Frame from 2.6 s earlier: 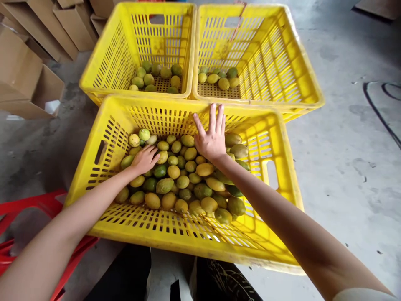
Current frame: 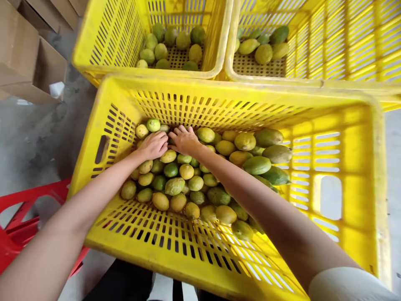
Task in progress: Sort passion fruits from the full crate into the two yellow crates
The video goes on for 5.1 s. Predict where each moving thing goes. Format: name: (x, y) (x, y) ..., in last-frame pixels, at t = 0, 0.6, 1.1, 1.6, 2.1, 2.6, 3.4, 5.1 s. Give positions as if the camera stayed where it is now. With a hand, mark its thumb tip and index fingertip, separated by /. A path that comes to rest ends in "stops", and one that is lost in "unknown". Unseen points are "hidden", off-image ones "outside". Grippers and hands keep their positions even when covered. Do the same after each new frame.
large pale yellow-green fruit: hidden hidden (157, 142) (157, 145) (170, 134) (174, 148) (176, 155) (179, 161)
smaller olive-green fruit: hidden hidden (181, 147) (198, 160) (212, 151) (230, 162) (215, 161) (221, 161)
left hand: (165, 143)/(166, 144) (165, 145)/(168, 146) (163, 153)/(162, 153) (162, 171)/(163, 162) (176, 140)/(172, 126) (189, 120)/(186, 132) (183, 133)/(181, 139) (185, 139)/(185, 150)
right hand: (167, 145)/(170, 137) (171, 145)/(171, 140) (174, 149)/(176, 141) (195, 144)/(193, 149) (204, 130)/(201, 134) (219, 138)/(221, 142) (212, 142)/(212, 144) (218, 142)/(216, 145)

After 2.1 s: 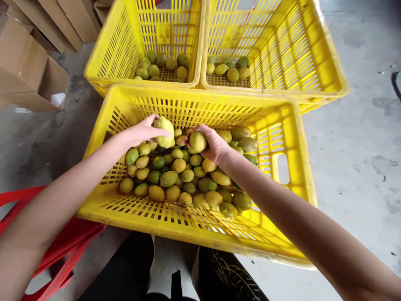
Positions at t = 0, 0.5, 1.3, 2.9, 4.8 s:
large pale yellow-green fruit: (164, 131) (168, 140) (170, 148) (173, 153) (172, 162)
smaller olive-green fruit: (198, 141) (211, 147) (202, 151) (206, 151) (207, 153)
left hand: (170, 135)/(166, 126) (179, 117)/(177, 127) (175, 130)/(173, 136) (176, 135)/(177, 144) (175, 148)/(176, 154)
right hand: (191, 127)/(189, 131) (203, 132)/(204, 134) (199, 138)/(199, 139) (203, 138)/(202, 140) (206, 138)/(202, 143)

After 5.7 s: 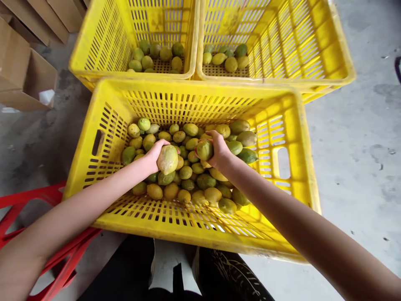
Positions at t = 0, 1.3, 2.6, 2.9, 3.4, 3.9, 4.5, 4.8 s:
large pale yellow-green fruit: (167, 159) (168, 160) (170, 169) (169, 169) (168, 185) (167, 194) (172, 154) (165, 146)
left hand: (170, 143)/(179, 146) (173, 145)/(175, 151) (175, 153)/(178, 157) (176, 153)/(176, 157) (179, 156)/(177, 161) (171, 210)/(177, 196) (178, 131)/(177, 151) (163, 126)/(171, 141)

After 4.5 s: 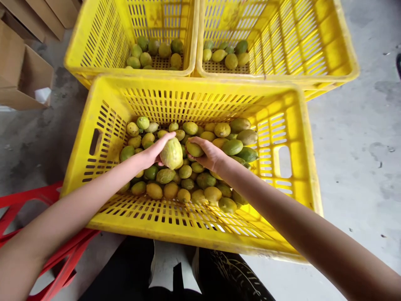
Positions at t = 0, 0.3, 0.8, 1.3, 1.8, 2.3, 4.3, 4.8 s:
large pale yellow-green fruit: (171, 153) (164, 145) (173, 158) (171, 157) (170, 159) (172, 157) hidden (169, 159)
left hand: (178, 130)/(177, 150) (162, 125)/(170, 140) (180, 143)/(177, 148) (179, 144)/(177, 149) (178, 148)/(177, 152) (176, 143)/(176, 148) unknown
right hand: (188, 140)/(191, 139) (191, 136)/(193, 136) (192, 132)/(194, 132) (195, 137)/(193, 139) (192, 136)/(193, 137) (192, 134)/(195, 135) (193, 138)/(198, 137) (194, 142)/(191, 145)

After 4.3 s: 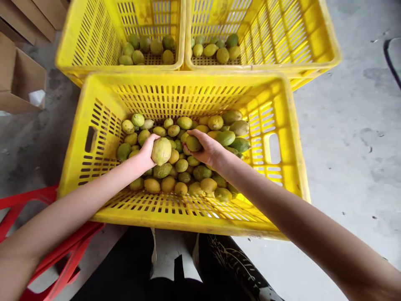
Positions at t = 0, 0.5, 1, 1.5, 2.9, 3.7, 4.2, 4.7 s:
large pale yellow-green fruit: hidden (164, 154) (163, 153) (166, 146) (171, 140) (47, 100) (151, 148) hidden
smaller olive-green fruit: (194, 143) (190, 146) (191, 147) (196, 144) (202, 142) (246, 109) (242, 126) (215, 130)
right hand: (187, 131)/(191, 131) (188, 136)/(185, 139) (183, 138)/(186, 137) (194, 130)/(189, 133) (194, 127)/(196, 132) (228, 64)/(214, 101) (237, 87)/(227, 114) (210, 101)/(208, 119)

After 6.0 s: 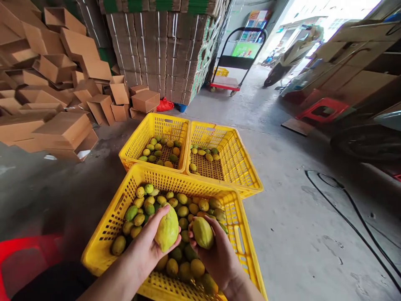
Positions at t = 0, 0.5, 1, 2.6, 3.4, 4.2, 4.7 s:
large pale yellow-green fruit: (167, 228) (166, 233) (170, 236) (158, 228) (160, 229) (163, 231) (172, 231)
smaller olive-green fruit: (202, 232) (201, 232) (204, 235) (210, 238) (214, 234) (210, 230) (213, 232)
left hand: (169, 208)/(169, 210) (163, 212)/(166, 213) (166, 212)/(175, 217) (159, 207)/(160, 208) (156, 206)/(165, 211) (158, 213)/(169, 213) (175, 218)/(173, 213)
right hand: (198, 214)/(195, 220) (198, 217)/(196, 218) (202, 216)/(196, 217) (210, 217)/(205, 223) (213, 213)/(207, 218) (211, 213)/(200, 213) (211, 212)/(199, 217)

